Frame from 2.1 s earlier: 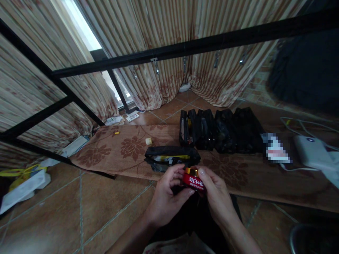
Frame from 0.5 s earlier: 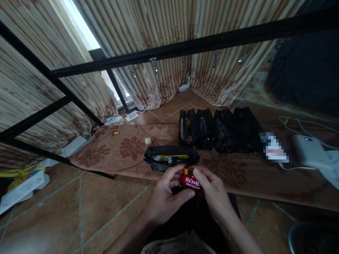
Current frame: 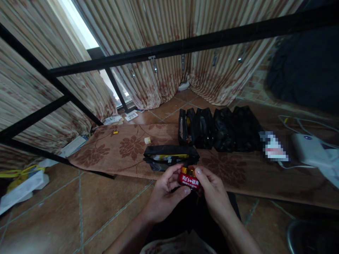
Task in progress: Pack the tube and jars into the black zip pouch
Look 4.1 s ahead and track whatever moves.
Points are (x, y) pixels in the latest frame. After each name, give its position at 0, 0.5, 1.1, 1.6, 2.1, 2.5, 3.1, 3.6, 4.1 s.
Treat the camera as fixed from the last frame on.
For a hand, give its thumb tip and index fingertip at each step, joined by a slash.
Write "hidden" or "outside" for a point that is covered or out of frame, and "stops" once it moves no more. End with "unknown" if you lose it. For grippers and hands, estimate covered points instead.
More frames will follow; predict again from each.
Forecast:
red jar with gold lid: (189, 179) (188, 177) (183, 176) (190, 179) (183, 179) (182, 177) (178, 154) (169, 157) (171, 159)
left hand: (190, 189)/(185, 166) (186, 187)/(183, 166) (173, 174)/(184, 172) (177, 174)/(193, 178) (175, 172)/(192, 187) (179, 172)/(195, 189) (171, 177)/(171, 166) (168, 179)/(172, 179) (167, 174)/(166, 161)
right hand: (195, 168)/(188, 169) (195, 168)/(188, 169) (195, 170)/(189, 177) (196, 168)/(188, 178) (193, 167)/(180, 167) (185, 178)/(181, 165) (172, 157)/(176, 146) (167, 160)/(167, 154) (186, 158)/(183, 155)

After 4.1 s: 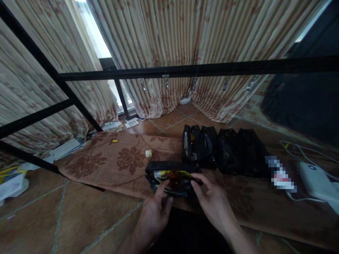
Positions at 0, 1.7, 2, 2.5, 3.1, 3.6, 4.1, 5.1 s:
small white jar with yellow lid: (149, 153) hidden (146, 154) (141, 155) (169, 176) (177, 179) (180, 183) (179, 186)
right hand: (194, 182)/(189, 177) (209, 191)/(201, 187) (209, 193)/(202, 187) (208, 192)/(203, 189) stops

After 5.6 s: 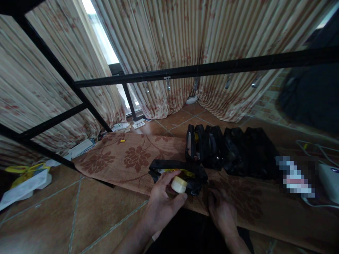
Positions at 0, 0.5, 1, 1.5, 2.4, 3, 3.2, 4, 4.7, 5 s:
small white jar with yellow lid: (179, 185) (178, 185) (177, 181) (185, 188) (194, 196) (189, 198) (188, 198) (194, 207) (217, 197) (195, 179)
left hand: (184, 194)/(182, 173) (182, 194)/(178, 173) (180, 190)/(174, 173) (180, 186)/(185, 183) (182, 186)/(194, 200) (183, 194)/(195, 196) (181, 191)/(194, 199) (188, 200)/(196, 202) (180, 201)/(189, 197) (181, 203)/(191, 198)
right hand: (211, 194)/(207, 191) (211, 194)/(207, 190) (211, 195)/(208, 191) (205, 190)/(202, 184) (194, 206)/(199, 184) (193, 207)/(197, 186) (191, 208)/(195, 187) (193, 214)/(193, 195) (212, 201)/(218, 187) (194, 184)/(195, 172)

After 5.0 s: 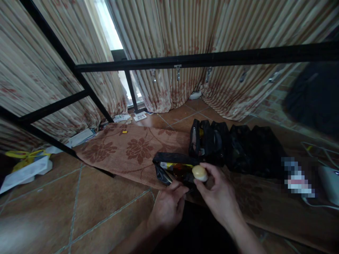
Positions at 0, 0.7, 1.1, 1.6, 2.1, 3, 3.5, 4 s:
small white jar with yellow lid: (200, 174) (186, 175) (187, 177) (189, 180) (191, 175) (192, 173) (193, 172) hidden
left hand: (185, 195)/(195, 192) (183, 203)/(193, 192) (181, 193)/(187, 181) (166, 171)/(163, 152) (161, 159)/(161, 157) (165, 160)/(156, 150) (163, 172)/(162, 156) (162, 167)/(162, 162)
right hand: (198, 178)/(200, 166) (186, 179)/(183, 174) (201, 176)/(198, 172) (204, 185)/(210, 164) (201, 171)/(199, 172) (195, 181)/(201, 167) (197, 176)/(204, 164) (196, 170)/(190, 154)

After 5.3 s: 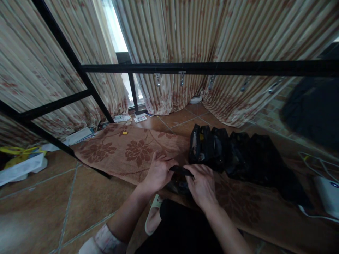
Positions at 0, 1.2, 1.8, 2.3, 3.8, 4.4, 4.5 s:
small white jar with yellow lid: hidden (191, 183) (176, 193) (174, 192) hidden hidden hidden
left hand: (172, 170)/(180, 168) (167, 186)/(154, 170) (164, 171)/(165, 170) (166, 165)/(168, 166) (171, 174)/(166, 170) (175, 180)/(162, 159) (176, 180)/(163, 156)
right hand: (188, 173)/(183, 169) (196, 164)/(192, 172) (191, 180)/(190, 176) (187, 183)/(188, 172) (178, 194)/(172, 187) (172, 197)/(170, 181) (173, 198)/(171, 181)

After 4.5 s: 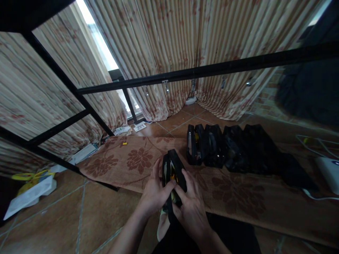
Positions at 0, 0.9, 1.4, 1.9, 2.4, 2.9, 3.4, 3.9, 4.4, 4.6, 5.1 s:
left hand: (174, 181)/(160, 160) (176, 189)/(170, 172) (163, 180)/(162, 168) (157, 173)/(156, 165) (161, 173)/(156, 170) (153, 168)/(154, 169) (152, 173)/(154, 170) (158, 187)/(163, 170) (159, 188)/(160, 179) (159, 185)/(159, 179) (160, 185)/(162, 186)
right hand: (174, 199)/(170, 183) (187, 200)/(186, 179) (193, 189)/(197, 175) (199, 180)/(197, 177) (196, 180)/(194, 179) (195, 181)/(194, 177) (191, 184)/(191, 178) (189, 185)/(189, 177) (189, 189)/(192, 174) (188, 190)/(192, 172) (187, 194)/(184, 179)

